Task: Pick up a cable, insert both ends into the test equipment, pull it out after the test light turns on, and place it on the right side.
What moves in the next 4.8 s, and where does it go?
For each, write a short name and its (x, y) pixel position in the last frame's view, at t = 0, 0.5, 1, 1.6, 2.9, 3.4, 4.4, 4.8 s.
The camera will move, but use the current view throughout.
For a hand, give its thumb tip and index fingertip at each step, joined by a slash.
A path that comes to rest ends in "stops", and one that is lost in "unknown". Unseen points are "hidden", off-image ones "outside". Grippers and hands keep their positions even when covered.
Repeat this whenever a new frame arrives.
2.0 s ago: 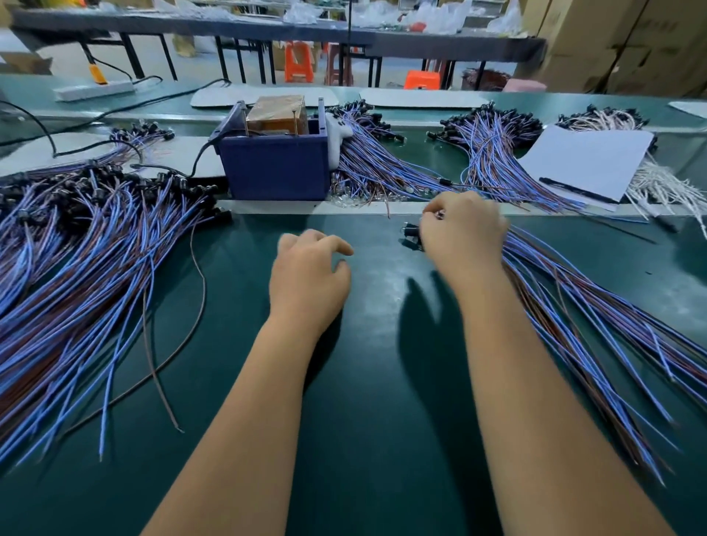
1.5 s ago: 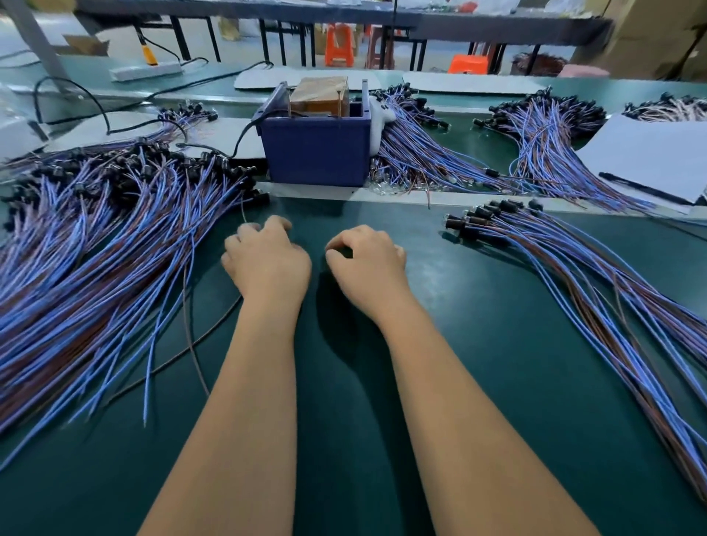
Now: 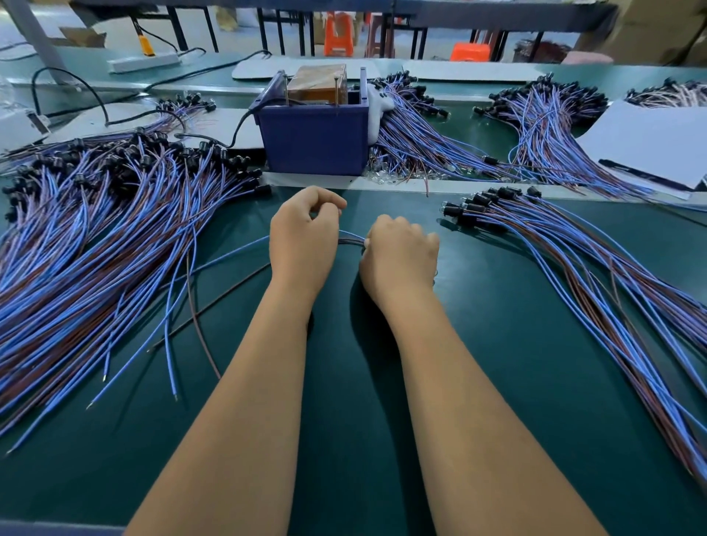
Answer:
blue and brown cable with lamp: (267, 239) (350, 207) (328, 222) (328, 242) (319, 260) (318, 260) (335, 235) (323, 222)
left hand: (324, 213)/(348, 208) (315, 194)/(330, 191) (334, 204)/(353, 197) (321, 210)/(330, 196) (288, 229)/(302, 205) (286, 231)/(296, 207) (338, 198)/(343, 208) (308, 182)/(309, 190)
right hand: (375, 235)/(377, 230) (361, 218)/(359, 219) (359, 209)/(350, 221) (387, 216)/(376, 199) (390, 202)/(378, 190) (395, 201)/(384, 188) (351, 215)/(346, 219) (328, 227)/(327, 243)

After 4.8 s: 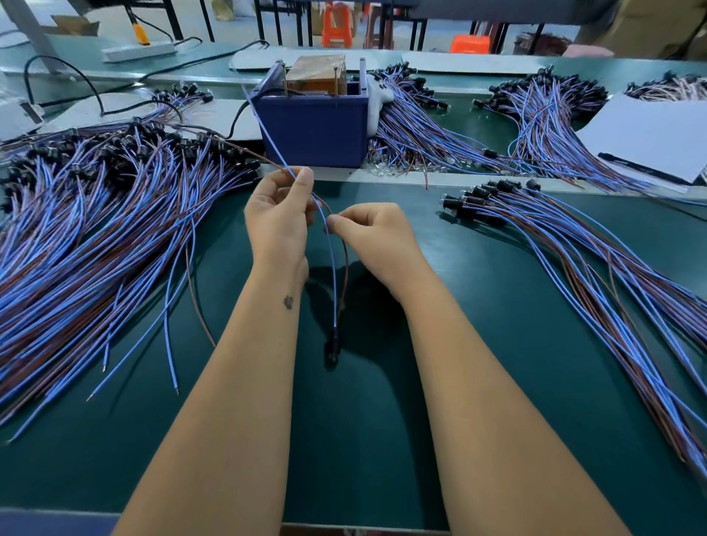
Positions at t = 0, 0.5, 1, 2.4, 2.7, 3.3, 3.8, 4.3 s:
blue and brown cable with lamp: (323, 212) (324, 177) (361, 204) hidden hidden hidden hidden hidden
blue and brown cable with lamp: hidden hidden hidden hidden (184, 275) (232, 295) (337, 209) (400, 174)
left hand: (307, 173)/(308, 181) (294, 159)/(297, 163) (336, 187)/(356, 200) (228, 233)/(187, 194) (220, 233)/(221, 213) (299, 237)/(328, 226) (339, 211)/(341, 166) (316, 226)/(318, 187)
right hand: (327, 218)/(326, 235) (334, 214)/(334, 231) (428, 165)/(406, 179) (337, 228)/(331, 224) (337, 227)/(330, 227) (346, 230)/(339, 186) (419, 196)/(414, 195) (471, 211)/(465, 200)

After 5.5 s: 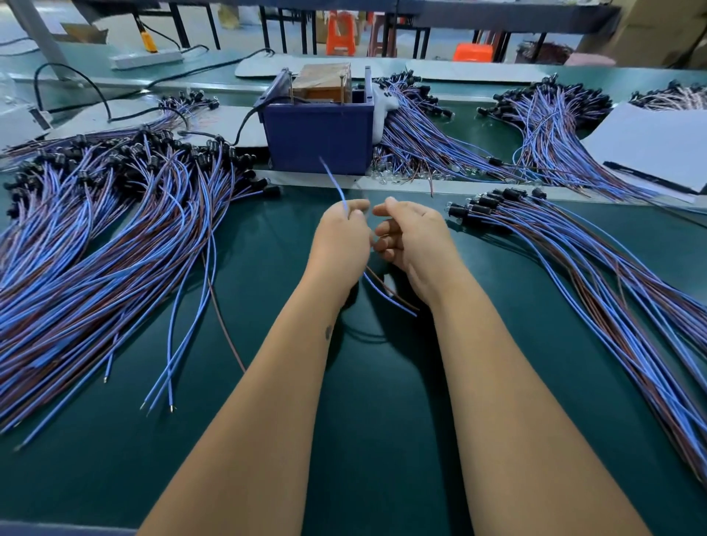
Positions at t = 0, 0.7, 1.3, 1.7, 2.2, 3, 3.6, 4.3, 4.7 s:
blue and brown cable with lamp: (362, 260) (335, 275) (329, 264) (315, 260) (317, 258) (316, 262) (319, 262) (315, 261) (312, 269)
left hand: (352, 211)/(370, 205) (315, 205)/(335, 193) (307, 202)/(321, 196) (289, 199)/(301, 192) (287, 194)/(297, 187) (292, 196)/(304, 188) (302, 195)/(313, 186) stops
right hand: (386, 203)/(372, 215) (384, 206)/(368, 202) (382, 216)/(370, 188) (383, 201)/(376, 179) (388, 207)/(377, 176) (378, 205)/(367, 178) (372, 207)/(361, 179) (364, 209)/(351, 183) (368, 216)/(353, 191)

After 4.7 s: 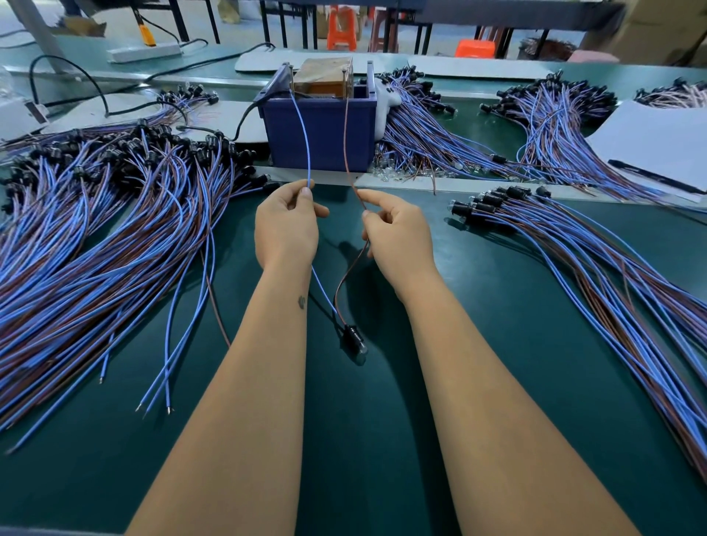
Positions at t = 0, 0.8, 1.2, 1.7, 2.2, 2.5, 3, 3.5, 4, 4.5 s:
blue and brown cable with lamp: (313, 267) (312, 269) (313, 266) (320, 251) (337, 217) (341, 201) (427, 209) (586, 237) hidden hidden
large bundle of blue and brown cables: (124, 245) (124, 245) (124, 245) (124, 245) (124, 245) (124, 245) (124, 245) (124, 245) (124, 245) (110, 251)
left hand: (299, 189)/(311, 182) (297, 188)/(310, 181) (298, 189)/(311, 180) (320, 192)/(336, 191) (316, 188)/(325, 190) (291, 167)/(313, 186) (410, 234)/(402, 251) (418, 253)/(420, 257) (315, 227)/(310, 229) (259, 210)/(236, 163)
right hand: (370, 213)/(355, 188) (385, 211)/(368, 180) (390, 209)/(372, 176) (372, 206)/(362, 192) (338, 227)/(342, 232) (348, 228)/(352, 232) (438, 190)/(436, 174) (543, 202)/(522, 182) (333, 217)/(331, 204) (339, 220)/(325, 220)

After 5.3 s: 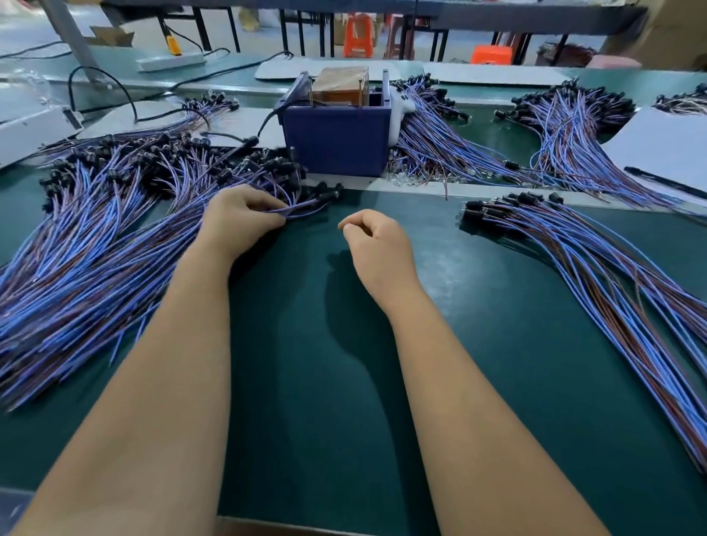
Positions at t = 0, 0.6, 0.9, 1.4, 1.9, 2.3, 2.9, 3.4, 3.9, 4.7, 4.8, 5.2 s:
blue and brown cable with lamp: hidden (237, 227) (267, 214) (420, 198) (371, 221) (362, 221) (325, 273) (322, 266) (316, 260) (354, 229) (355, 230) (370, 180)
large bundle of blue and brown cables: (144, 254) (159, 244) stops
left hand: (282, 220)/(290, 209) (299, 212)/(299, 202) (328, 184)/(342, 187) (421, 231)/(432, 271) (366, 207)/(384, 207) (350, 200)/(368, 206) (311, 203)/(333, 196) (302, 204)/(323, 203) (296, 205)/(316, 211) (358, 200)/(374, 202) (359, 196)/(371, 204) (350, 184)/(356, 180)
right hand: (351, 227)/(336, 231) (361, 224)/(352, 209) (383, 212)/(367, 208) (419, 193)/(403, 195) (368, 216)/(349, 218) (372, 210)/(358, 216) (394, 201)/(380, 200) (403, 199)/(390, 197) (405, 199)/(392, 197) (366, 204)/(364, 216) (360, 207)/(358, 219) (391, 191)/(385, 209)

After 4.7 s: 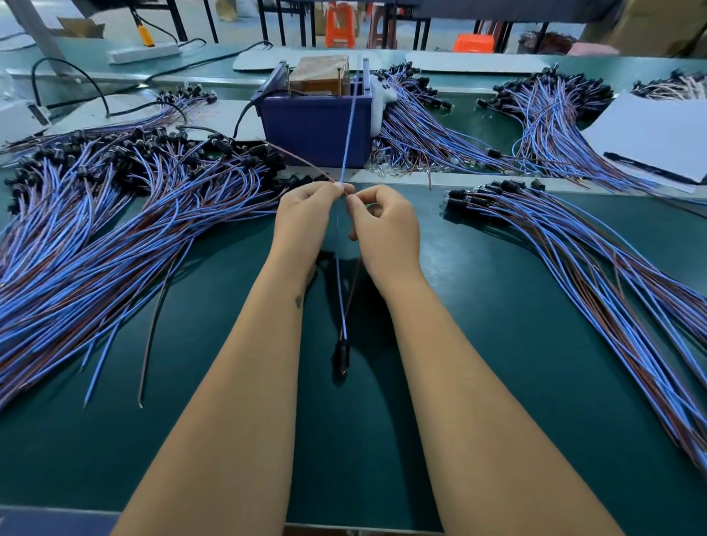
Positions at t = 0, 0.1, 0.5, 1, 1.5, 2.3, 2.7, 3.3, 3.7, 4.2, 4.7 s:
blue and brown cable with lamp: (338, 221) (338, 222) (351, 170) (432, 243) (589, 242) hidden hidden hidden hidden hidden hidden
blue and brown cable with lamp: hidden hidden hidden hidden hidden (230, 236) (236, 223) (358, 176) (350, 211) (351, 223) (377, 247)
left hand: (340, 191)/(357, 193) (341, 187)/(353, 195) (331, 174)/(338, 171) (382, 250)/(412, 248) (312, 225)/(313, 202) (302, 214)/(292, 200) (316, 191)/(334, 174) (376, 226)/(405, 263) (323, 179)/(341, 171) (345, 194)/(350, 195) (290, 181)/(295, 178)
right hand: (349, 195)/(347, 207) (343, 199)/(341, 210) (374, 181)/(368, 199) (461, 192)/(466, 171) (550, 190)/(542, 166) (348, 222)/(333, 218) (359, 205)/(342, 206) (386, 185)/(382, 175) (347, 215)/(346, 200) (347, 210)/(341, 219) (371, 197)/(356, 196)

